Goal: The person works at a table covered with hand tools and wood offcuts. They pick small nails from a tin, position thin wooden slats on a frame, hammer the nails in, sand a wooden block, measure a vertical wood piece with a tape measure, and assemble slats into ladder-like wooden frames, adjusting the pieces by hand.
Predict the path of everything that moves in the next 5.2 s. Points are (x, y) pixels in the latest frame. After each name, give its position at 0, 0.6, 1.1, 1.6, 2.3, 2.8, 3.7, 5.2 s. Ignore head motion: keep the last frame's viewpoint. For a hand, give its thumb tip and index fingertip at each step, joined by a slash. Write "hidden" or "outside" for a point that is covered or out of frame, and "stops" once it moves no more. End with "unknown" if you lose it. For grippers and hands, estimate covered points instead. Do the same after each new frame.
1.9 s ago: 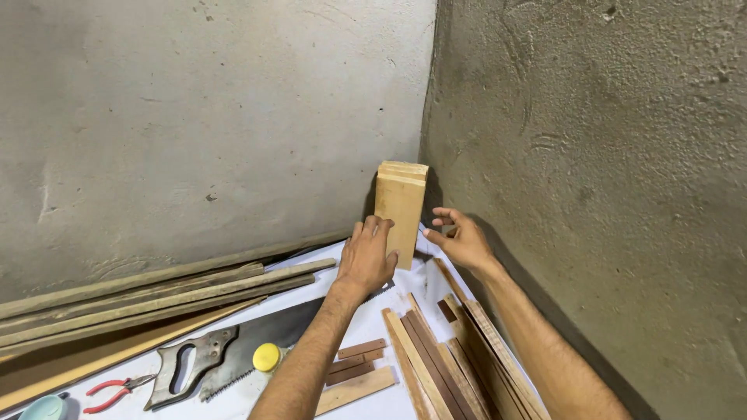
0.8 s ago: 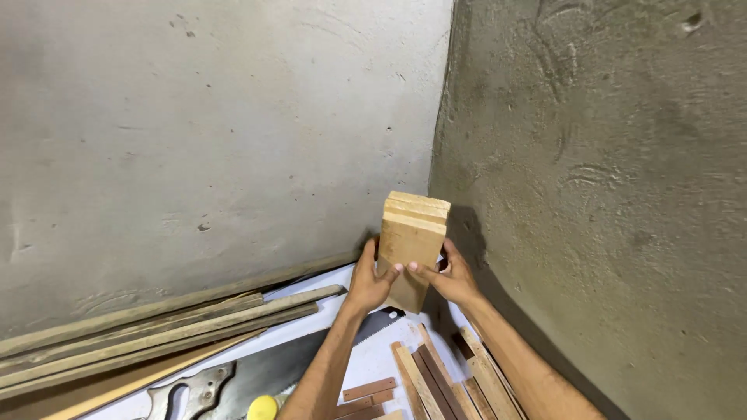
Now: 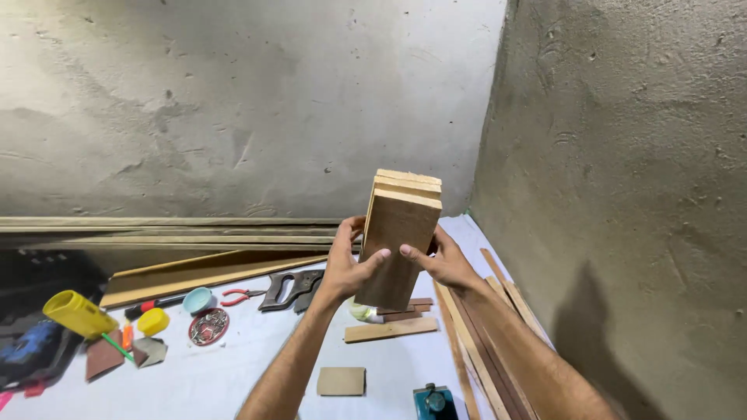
stack of wooden boards: (398, 237) (274, 301) (274, 329) (264, 347) (290, 345) (294, 341) (303, 350) (303, 350)
single wooden board: (396, 251) (265, 311) (260, 333) (250, 342) (279, 339) (284, 336) (213, 351) outside
left hand: (387, 253)/(366, 218) (266, 308)/(246, 282) (261, 332)/(261, 324) (224, 365)/(206, 346) (259, 358)/(244, 347) (269, 354)/(258, 340) (175, 354)/(181, 335) outside
right hand: (405, 249)/(413, 220) (273, 290)/(290, 282) (255, 319)/(271, 299) (247, 343)/(255, 318) (283, 335)/(290, 315) (309, 368)/(307, 312) (244, 378)/(237, 300) outside/(115, 396)

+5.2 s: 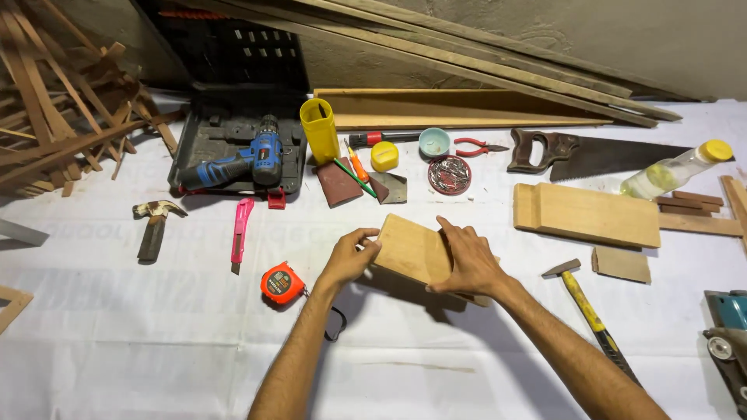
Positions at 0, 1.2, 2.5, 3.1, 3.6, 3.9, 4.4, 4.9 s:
single wooden board: (430, 258) (403, 264) (441, 299) stops
folded tan sandpaper: (621, 264) (621, 264) (621, 264) (621, 264) (621, 288) (593, 307) (556, 299) (536, 289)
left hand: (380, 244)/(379, 233) (368, 242)/(356, 232) (422, 250)/(416, 234) (587, 269)/(589, 256) (617, 288)/(606, 265) (597, 285)/(593, 283) (560, 304)/(540, 273) (539, 288)/(534, 275)
right hand: (433, 291)/(440, 218) (407, 294)/(406, 235) (454, 286)/(468, 255) (606, 278)/(621, 270) (626, 296)/(644, 293) (618, 271)/(620, 274) (569, 305)/(584, 272) (578, 310)/(614, 277)

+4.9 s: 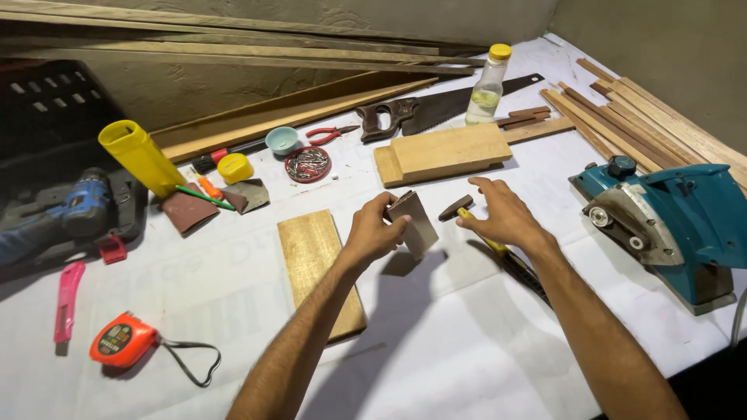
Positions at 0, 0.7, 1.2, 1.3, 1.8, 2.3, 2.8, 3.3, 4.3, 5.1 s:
folded tan sandpaper: (413, 224) (324, 245) (327, 280) (325, 273) (316, 243) (333, 280) (315, 229) (333, 308) (316, 284) (300, 195)
left hand: (409, 218)/(403, 209) (303, 260)/(307, 243) (301, 306)/(309, 275) (300, 303)/(307, 271) (296, 275)/(303, 248) (304, 316)/(320, 284) (306, 252)/(304, 231) (305, 340)/(323, 305) (299, 302)/(304, 277) (291, 218)/(283, 200)
right hand: (460, 225)/(473, 180) (341, 249)/(327, 240) (350, 291)/(328, 270) (346, 284)/(326, 266) (338, 257)/(326, 242) (360, 294)/(338, 274) (332, 237)/(314, 221) (355, 321)/(330, 297) (344, 294)/(313, 277) (345, 193)/(314, 179)

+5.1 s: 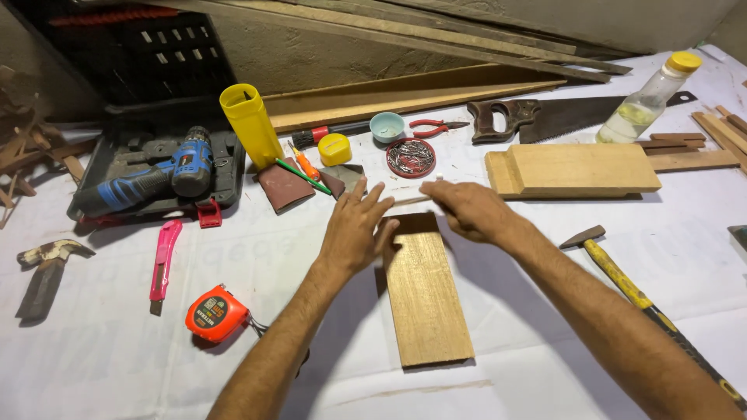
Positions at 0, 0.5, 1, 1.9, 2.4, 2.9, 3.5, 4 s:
folded tan sandpaper: (409, 199) (473, 182) (426, 315) (409, 236) (500, 300) (707, 285) (718, 303) (718, 303)
left hand: (396, 223)/(390, 201) (389, 228)/(369, 231) (398, 331)/(417, 300) (390, 249)/(392, 242) (473, 275)/(472, 270) (672, 253)/(649, 251) (646, 271)/(632, 234) (452, 277)/(431, 248)
right hand: (455, 206)/(425, 184) (494, 192)/(487, 195) (446, 333)/(427, 300) (430, 250)/(415, 232) (514, 292)/(499, 285) (712, 283)/(693, 283) (657, 279)/(671, 253) (482, 286)/(494, 265)

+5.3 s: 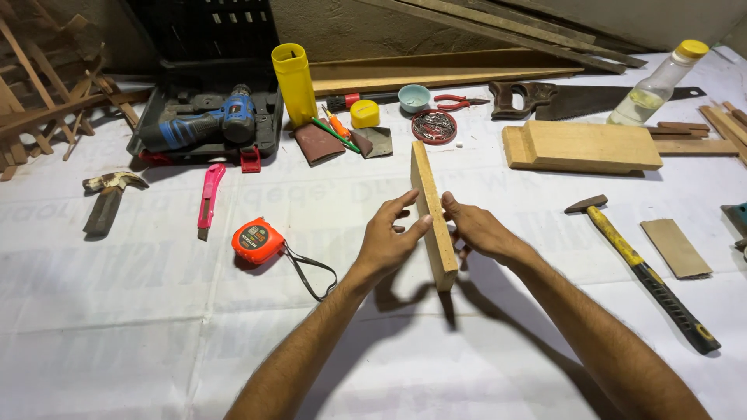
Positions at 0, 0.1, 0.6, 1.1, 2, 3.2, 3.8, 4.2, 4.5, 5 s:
single wooden board: (433, 215) (438, 215) (378, 218) (343, 225) stops
orange tape measure: (257, 241) (257, 241) (257, 241) (257, 241) (292, 243) (418, 177) (389, 165) (406, 172) (422, 190) (427, 186)
left hand: (427, 219)/(417, 194) (428, 214)/(416, 186) (365, 207)/(366, 184) (332, 217)/(331, 190) (311, 248)/(289, 227) (398, 149)/(397, 166) (367, 153)/(368, 166) (356, 168)/(345, 185) (337, 196)/(329, 209) (344, 202)/(333, 217)
right hand: (447, 199)/(438, 224) (454, 193)/(439, 199) (385, 200)/(377, 184) (355, 212)/(348, 195) (396, 181)/(401, 175) (391, 205)/(411, 134) (373, 189)/(369, 131) (392, 194)/(379, 174) (410, 213)/(400, 192) (416, 212)/(402, 189)

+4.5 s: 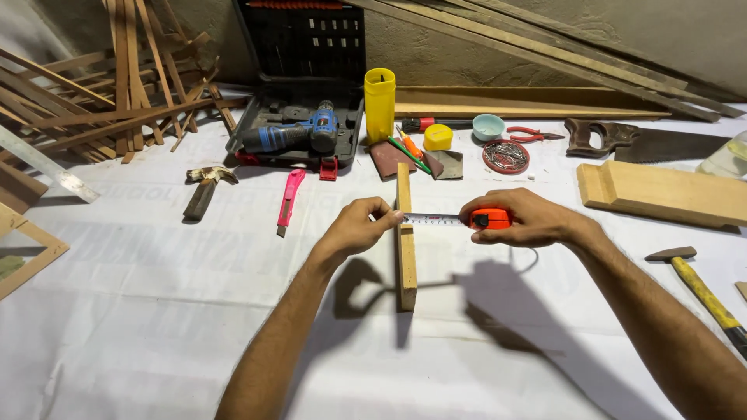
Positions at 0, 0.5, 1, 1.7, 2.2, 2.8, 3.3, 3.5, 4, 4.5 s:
orange tape measure: (490, 219) (495, 215) (498, 212) (500, 218) (498, 222) (522, 231) (336, 251) (279, 263) (281, 261) (289, 261)
left hand: (402, 214)/(391, 225) (407, 220)/(393, 232) (406, 208)/(393, 220) (412, 213)/(399, 219) (412, 216)/(397, 225) (449, 208)/(432, 211) (329, 215)/(337, 231) (284, 236)/(291, 237) (286, 256)/(270, 260) (306, 251)/(284, 245)
right hand: (473, 239)/(463, 217) (479, 239)/(465, 214) (478, 234)/(471, 214) (478, 239)/(468, 208) (483, 243)/(467, 213) (493, 255)/(501, 198) (327, 276)/(338, 196) (294, 299)/(298, 231) (318, 280)/(311, 249) (321, 287)/(309, 244)

